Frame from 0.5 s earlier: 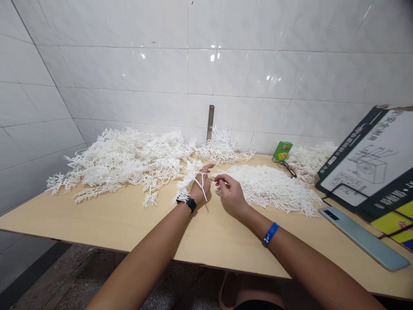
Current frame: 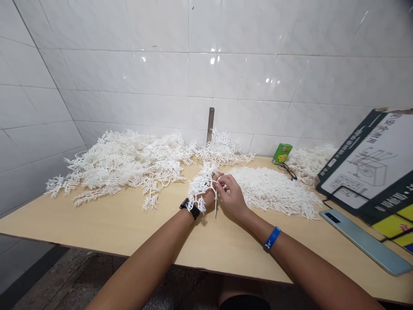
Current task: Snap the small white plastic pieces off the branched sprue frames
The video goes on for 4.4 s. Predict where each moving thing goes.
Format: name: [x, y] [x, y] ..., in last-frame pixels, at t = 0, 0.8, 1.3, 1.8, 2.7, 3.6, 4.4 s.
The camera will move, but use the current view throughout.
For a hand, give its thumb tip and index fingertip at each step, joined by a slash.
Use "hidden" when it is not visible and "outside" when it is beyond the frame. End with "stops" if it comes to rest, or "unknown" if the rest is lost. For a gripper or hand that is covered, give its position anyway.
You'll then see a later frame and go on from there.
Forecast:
white branched plastic sprig: [203, 184] [186, 198] [180, 226] [170, 226] [145, 227] [55, 237] [97, 223]
small white plastic sprig: hidden hidden hidden [194, 204] [196, 196] [189, 208] [180, 213]
bare white plastic sprue stem: [216, 198] [203, 213] hidden hidden [181, 226] [124, 256] [137, 259]
right hand: [218, 185]/[217, 188] [211, 202]/[215, 209] [204, 217]/[207, 221] [199, 218]/[201, 219] [207, 197]/[209, 206] [193, 207]/[200, 216] [144, 254]/[143, 250]

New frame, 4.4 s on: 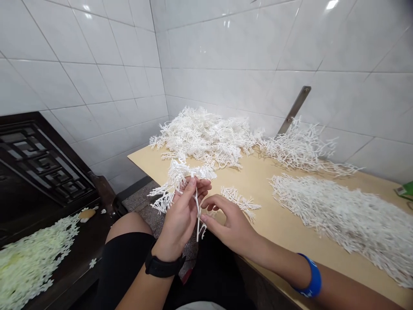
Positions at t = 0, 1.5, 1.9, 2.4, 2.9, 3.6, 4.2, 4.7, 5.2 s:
white branched plastic sprig: [181, 179] [147, 119] [216, 163] [228, 186] [286, 209] [228, 186] [235, 171] [254, 189] [235, 202]
bare white plastic sprue stem: [199, 217] [274, 239] hidden hidden hidden hidden hidden hidden hidden
left hand: [197, 177]/[202, 182] [172, 120]/[175, 119] [229, 173]/[238, 170] [229, 193]/[230, 206] [171, 155]/[178, 164] [217, 191]/[222, 193] unknown
right hand: [202, 216]/[202, 212] [255, 196]/[254, 209] [281, 135]/[271, 122] [231, 188]/[228, 199] [273, 204]/[264, 221] [224, 186]/[219, 193] [222, 169]/[220, 173] [249, 196]/[242, 205] [248, 208]/[241, 216]

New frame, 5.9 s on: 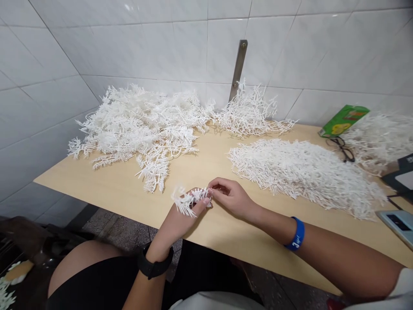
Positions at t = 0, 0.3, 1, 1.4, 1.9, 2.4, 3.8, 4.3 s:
white branched plastic sprig: [190, 200] [186, 196] [187, 192] [191, 198] [189, 196] [182, 193] [193, 198] [187, 197]
left hand: [208, 197]/[210, 203] [199, 190]/[200, 200] [199, 189]/[201, 198] [203, 195]/[207, 198] [199, 192]/[199, 198] [192, 187]/[198, 192] [203, 195]/[205, 197] [201, 194]/[202, 202]
right hand: [209, 191]/[208, 193] [207, 196]/[209, 199] [220, 182]/[214, 181] [207, 198]/[207, 198] [208, 201]/[211, 208] [215, 196]/[213, 201] [206, 205]/[215, 208] [204, 202]/[216, 210]

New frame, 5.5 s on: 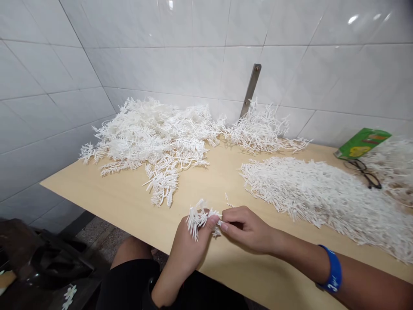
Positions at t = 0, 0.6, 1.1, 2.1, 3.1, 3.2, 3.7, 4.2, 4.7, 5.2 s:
white branched plastic sprig: [203, 219] [203, 218] [201, 214] [207, 215] [210, 207] [211, 208] [209, 215] [210, 213] [209, 208] [214, 215]
left hand: [216, 214]/[214, 226] [217, 215]/[218, 225] [215, 212]/[215, 221] [220, 219]/[223, 224] [220, 224]/[217, 225] [220, 225]/[217, 224] [217, 225]/[220, 225] [216, 222]/[215, 230] [215, 220]/[220, 222] [219, 224]/[221, 226]
right hand: [220, 225]/[235, 234] [221, 222]/[235, 234] [220, 221]/[236, 232] [222, 223]/[220, 220] [225, 225]/[226, 231] [226, 224]/[226, 231] [225, 225]/[220, 226] [226, 222]/[229, 233] [223, 218]/[222, 219] [220, 226]/[228, 225]

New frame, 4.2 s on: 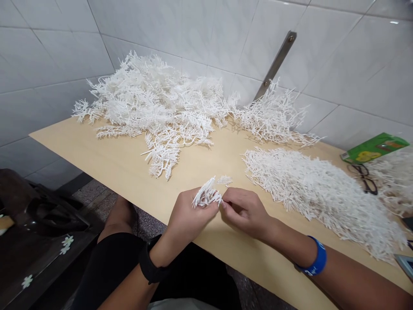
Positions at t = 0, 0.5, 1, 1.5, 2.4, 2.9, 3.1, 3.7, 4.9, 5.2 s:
white branched plastic sprig: [209, 192] [208, 188] [212, 194] [208, 191] [193, 181] [197, 186] [198, 187] [202, 188] [208, 191] [198, 184]
left hand: [214, 201]/[212, 209] [213, 199]/[217, 202] [216, 204]/[217, 205] [218, 203]/[218, 204] [209, 191]/[207, 189] [212, 194]/[209, 191] [212, 196]/[211, 196] [216, 201]/[211, 197] [218, 199]/[218, 203] [209, 190]/[207, 190]
right hand: [223, 203]/[225, 213] [221, 199]/[220, 199] [218, 205]/[224, 206] [219, 203]/[218, 211] [226, 198]/[223, 206] [233, 184]/[222, 172] [225, 195]/[221, 198] [219, 204]/[223, 214] [224, 208]/[238, 220] [225, 217]/[243, 226]

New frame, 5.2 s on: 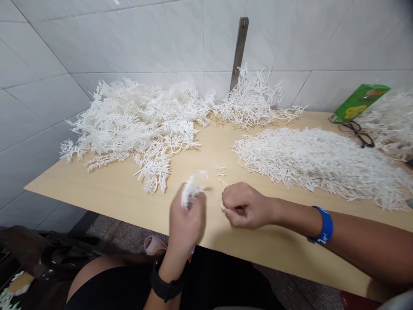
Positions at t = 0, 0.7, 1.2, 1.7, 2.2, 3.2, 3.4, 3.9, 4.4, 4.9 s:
white branched plastic sprig: [192, 189] [198, 190] [207, 194] [194, 191] [199, 195] [196, 190] [183, 184] [181, 187] [187, 188] [192, 192]
left hand: [204, 192]/[203, 192] [212, 197]/[212, 195] [217, 204]/[217, 202] [214, 197]/[212, 201] [210, 202]/[214, 202] [210, 195]/[210, 198] [203, 190]/[200, 193] [192, 185]/[200, 190] [195, 188]/[204, 183] [202, 192]/[212, 187]
right hand: [226, 213]/[244, 217] [219, 193]/[220, 195] [218, 201]/[212, 200] [221, 195]/[220, 198] [217, 207]/[207, 199] [224, 205]/[217, 215] [224, 225]/[218, 238] [232, 177]/[215, 176] [227, 187]/[217, 190] [218, 197]/[209, 199]

